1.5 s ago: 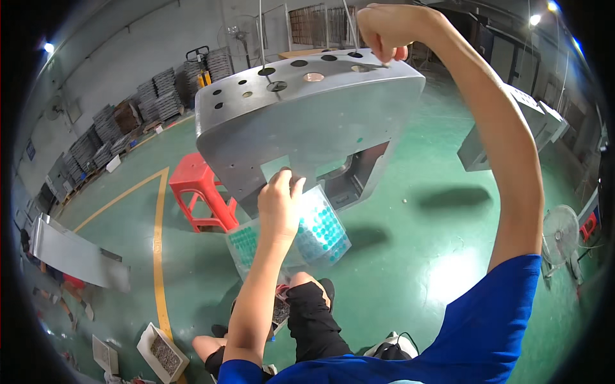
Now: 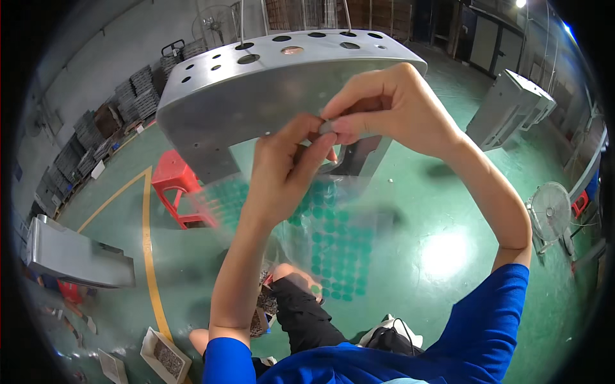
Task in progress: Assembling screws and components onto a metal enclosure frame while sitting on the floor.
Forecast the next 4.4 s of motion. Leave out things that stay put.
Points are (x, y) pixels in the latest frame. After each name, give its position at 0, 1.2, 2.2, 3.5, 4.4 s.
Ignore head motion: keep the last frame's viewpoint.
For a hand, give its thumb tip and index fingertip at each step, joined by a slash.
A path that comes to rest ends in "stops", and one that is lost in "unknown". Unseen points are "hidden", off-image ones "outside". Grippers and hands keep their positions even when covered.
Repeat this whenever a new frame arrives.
clear sheets of green dot stickers: (312, 235) (392, 222) (374, 195) (317, 277) (231, 336)
gray metal enclosure frame: (283, 110) (283, 110) (374, 98) (453, 149) (453, 149)
left hand: (330, 137)/(327, 138) (401, 156)/(391, 143) (363, 133)/(356, 137) (328, 219)/(328, 217) (207, 299)/(207, 298)
right hand: (343, 125)/(333, 117) (451, 105)/(449, 99) (440, 54)/(441, 52) (510, 87)/(507, 79) (256, 276)/(251, 271)

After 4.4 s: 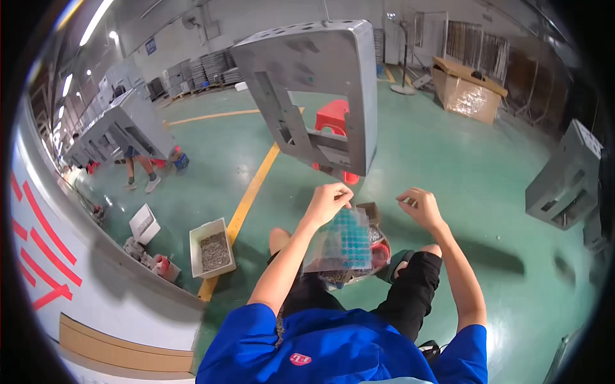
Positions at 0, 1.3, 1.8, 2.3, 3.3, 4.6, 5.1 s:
clear sheets of green dot stickers: (341, 240) (390, 180) (375, 180) (360, 182) (253, 193) (316, 172) (322, 212)
gray metal enclosure frame: (312, 96) (360, 83) (356, 86) (346, 84) (309, 135) (357, 150) (395, 125)
left hand: (352, 195)/(350, 195) (406, 139)/(400, 136) (399, 137)/(393, 136) (386, 145)/(384, 142) (273, 154)/(275, 126) (348, 136)/(339, 116) (360, 177)/(357, 150)
right hand: (402, 204)/(401, 198) (397, 21)/(398, 20) (391, 21)/(390, 18) (390, 6)/(389, 4) (338, 207)/(347, 197) (341, 252)/(340, 234) (407, 204)/(433, 183)

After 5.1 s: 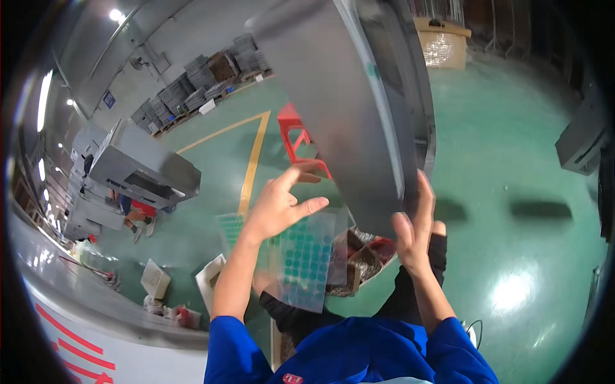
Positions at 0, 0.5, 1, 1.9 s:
clear sheets of green dot stickers: (293, 254) (345, 215) (340, 208) (336, 264)
gray metal enclosure frame: (356, 110) (452, 97) (440, 86) (471, 117)
left hand: (325, 199)/(314, 163) (383, 149)/(379, 134) (380, 151)/(380, 140) (350, 226)/(350, 225)
right hand: (394, 213)/(420, 174) (529, 172)/(518, 160) (523, 144)/(513, 142) (532, 193)/(517, 190)

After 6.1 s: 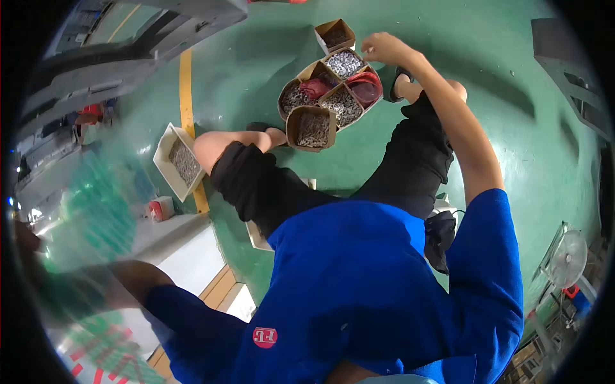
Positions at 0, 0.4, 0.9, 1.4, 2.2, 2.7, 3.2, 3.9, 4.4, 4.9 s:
clear sheets of green dot stickers: (96, 221) (235, 255) (226, 117) (349, 7) (266, 206) hidden hidden hidden hidden (177, 168)
gray metal enclosure frame: (125, 58) (125, 58) (125, 58) (138, 14) (64, 146) hidden hidden hidden hidden (123, 34)
small square cardboard box of screws: (334, 36) (334, 36) (339, 37) (344, 50) (352, 73) (354, 70) (362, 82) (355, 70) stops
left hand: (57, 217)/(60, 185) (206, 206)/(210, 202) (192, 90)/(168, 70) outside (149, 132)/(186, 152) unknown
right hand: (368, 59)/(368, 51) (366, 58)/(366, 57) (352, 55)/(350, 53) (352, 57)/(355, 58) (345, 83)/(346, 82) (343, 78)/(342, 79) (339, 80)/(340, 81) (342, 82)/(341, 83) (347, 81)/(347, 82) (394, 38)/(393, 38)

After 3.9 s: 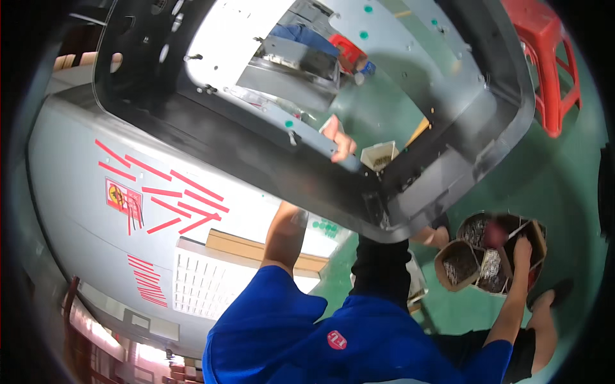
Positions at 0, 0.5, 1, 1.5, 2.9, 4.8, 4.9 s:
clear sheets of green dot stickers: hidden hidden (334, 204) (398, 228) (314, 371) hidden hidden
gray metal enclosure frame: hidden hidden (360, 84) (439, 48) hidden hidden hidden
right hand: (522, 240)/(521, 240) (523, 244)/(523, 245) (563, 249)/(563, 248) unknown

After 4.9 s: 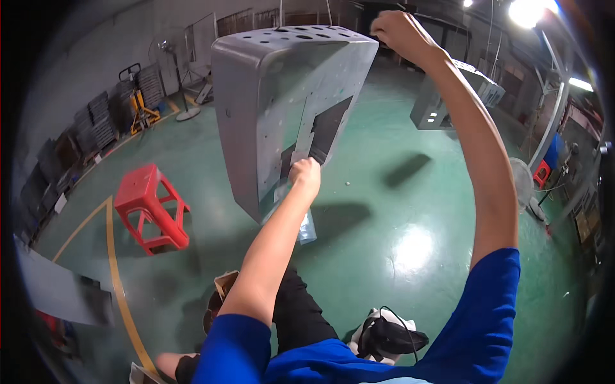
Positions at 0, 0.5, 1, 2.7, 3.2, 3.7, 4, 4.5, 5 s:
clear sheets of green dot stickers: (304, 226) (277, 238) (272, 245) (281, 280) hidden (66, 335) (57, 308) (47, 268) (57, 303)
gray metal enclosure frame: (288, 115) (275, 113) (283, 115) (310, 111) (347, 112) (314, 155) stops
gray metal enclosure frame: (62, 286) (62, 286) (62, 286) (62, 286) (62, 286) (98, 249) (116, 234) (104, 211) (91, 218)
left hand: (314, 176)/(312, 172) (285, 180)/(284, 179) (284, 190)/(286, 183) (283, 212)/(277, 190) unknown
right hand: (385, 35)/(382, 33) (360, 34)/(355, 32) (368, 30)/(362, 28) (402, 41)/(409, 43) (365, 31)/(368, 17) (159, 226)/(148, 209) (144, 228)/(140, 203) (154, 231)/(145, 204) (157, 240)/(141, 202)

